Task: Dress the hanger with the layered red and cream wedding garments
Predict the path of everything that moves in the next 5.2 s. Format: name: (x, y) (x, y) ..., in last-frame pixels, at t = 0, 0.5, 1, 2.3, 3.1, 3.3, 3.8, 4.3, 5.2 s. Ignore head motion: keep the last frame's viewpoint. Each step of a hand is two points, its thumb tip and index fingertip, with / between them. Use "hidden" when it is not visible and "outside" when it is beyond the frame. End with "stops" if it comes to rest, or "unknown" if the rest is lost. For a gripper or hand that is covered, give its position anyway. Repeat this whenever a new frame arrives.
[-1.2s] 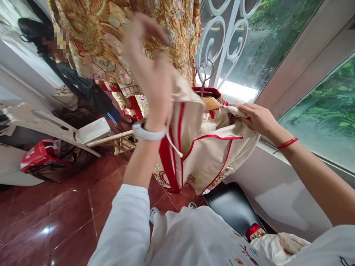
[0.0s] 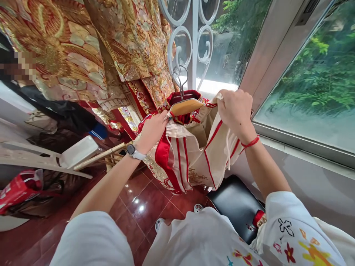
cream drawstring skirt with red trim: (195, 151) (208, 149) (197, 153) (196, 150) (197, 148) (198, 149) (200, 152) (199, 150) (187, 163)
left hand: (166, 121)/(168, 117) (170, 121)/(170, 118) (167, 128)/(162, 118) (198, 173)/(195, 180) (200, 166)/(195, 173) (200, 156)/(194, 164) (198, 144)/(194, 155) (194, 151)/(196, 150) (193, 208)/(193, 225)
right hand: (217, 99)/(215, 95) (250, 70)/(231, 71) (206, 149)/(208, 136) (197, 174)/(197, 174) (197, 177)/(197, 180) (198, 174)/(197, 176) (197, 177)/(195, 177) (206, 160)/(202, 152) (172, 125)/(173, 131)

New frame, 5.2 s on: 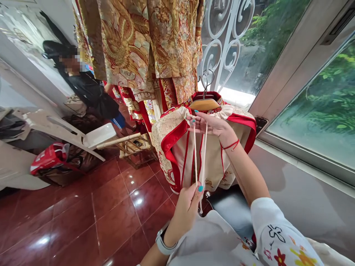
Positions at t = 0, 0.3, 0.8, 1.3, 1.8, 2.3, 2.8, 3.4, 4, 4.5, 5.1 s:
cream drawstring skirt with red trim: (201, 149) (198, 147) (198, 148) (200, 145) (198, 147) (195, 143) (188, 138) (190, 144) (198, 141) (195, 142) (195, 146)
left hand: (201, 184)/(198, 200) (176, 147)/(179, 143) (186, 128)/(186, 125) (185, 108)/(187, 107) (180, 106)/(180, 109) (180, 113)/(186, 116) (177, 105)/(184, 104) (176, 109)/(171, 117) (197, 141)/(198, 136) (207, 158)/(209, 166) (191, 173)/(189, 190)
right hand: (192, 117)/(193, 122) (188, 125)/(196, 129) (195, 135)/(200, 142) (236, 119)/(231, 118) (181, 115)/(180, 114) (178, 118)/(183, 120) (177, 108)/(179, 111) (172, 113)/(175, 116) (204, 137)/(204, 139) (198, 141)/(194, 146) (205, 118)/(198, 133)

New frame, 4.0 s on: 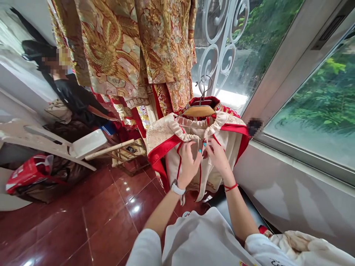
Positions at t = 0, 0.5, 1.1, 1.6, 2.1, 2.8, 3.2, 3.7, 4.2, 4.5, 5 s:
cream drawstring skirt with red trim: (199, 149) (197, 151) (198, 155) (197, 155) (196, 154) (198, 159) (198, 155) (197, 156) (199, 154) (200, 155) (199, 158)
left hand: (198, 149)/(198, 144) (211, 169)/(212, 176) (196, 190)/(194, 207) (214, 201)/(198, 204) (191, 195)/(187, 204) (208, 134)/(213, 135) (197, 139)/(202, 132) (112, 169)/(107, 169) (193, 146)/(192, 143) (191, 141)/(189, 149) (198, 140)/(202, 134)
right hand: (205, 145)/(204, 147) (199, 151)/(195, 156) (205, 126)/(198, 141) (193, 153)/(185, 148) (198, 154)/(201, 152) (206, 147)/(204, 154) (215, 150)/(206, 149) (232, 143)/(222, 141) (206, 139)/(206, 140) (219, 136)/(215, 135) (214, 127)/(212, 130)

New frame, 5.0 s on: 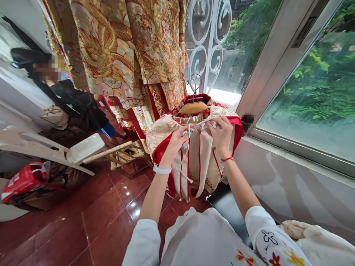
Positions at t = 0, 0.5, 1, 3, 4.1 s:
cream drawstring skirt with red trim: (195, 154) (197, 155) (195, 156) (194, 142) (194, 142)
cream and gold embroidered jacket: (313, 242) (313, 242) (313, 242) (227, 190) (150, 207)
left hand: (192, 135)/(195, 128) (197, 128)/(202, 123) (189, 128)/(192, 128) (186, 182)/(184, 176) (136, 231)/(137, 216)
right hand: (207, 122)/(205, 125) (194, 127)/(200, 130) (203, 123)/(203, 127) (283, 231)/(267, 213) (191, 178)/(191, 181)

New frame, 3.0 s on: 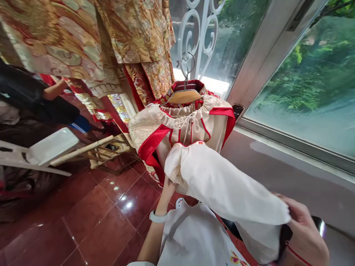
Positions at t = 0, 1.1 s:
cream and gold embroidered jacket: (222, 185) (140, 228)
left hand: (179, 177)/(175, 171) (126, 241)/(126, 225)
right hand: (269, 213)/(255, 198) (185, 175)/(185, 177)

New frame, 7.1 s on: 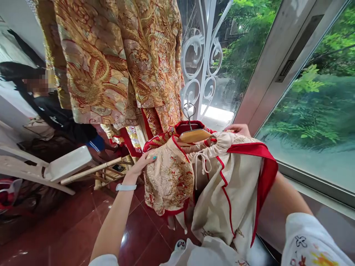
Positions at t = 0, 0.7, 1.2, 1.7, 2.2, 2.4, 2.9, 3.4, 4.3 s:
cream and gold embroidered jacket: (169, 174) (171, 167) (171, 172) (172, 167) (171, 169) (173, 170) (180, 166) (174, 159) (176, 154)
left hand: (157, 155)/(158, 150) (165, 157)/(161, 144) (160, 157)/(157, 149) (164, 157)/(160, 144) (164, 157)/(160, 146) (164, 158)/(161, 147) (159, 158)/(157, 148) (162, 158)/(156, 145) (235, 152)/(245, 149)
right hand: (223, 125)/(224, 130) (240, 131)/(236, 128) (258, 139)/(252, 134) (249, 150)/(248, 149) (238, 143)/(240, 141) (242, 140)/(244, 141) (241, 170)/(237, 166) (237, 169)/(234, 160) (268, 139)/(260, 138)

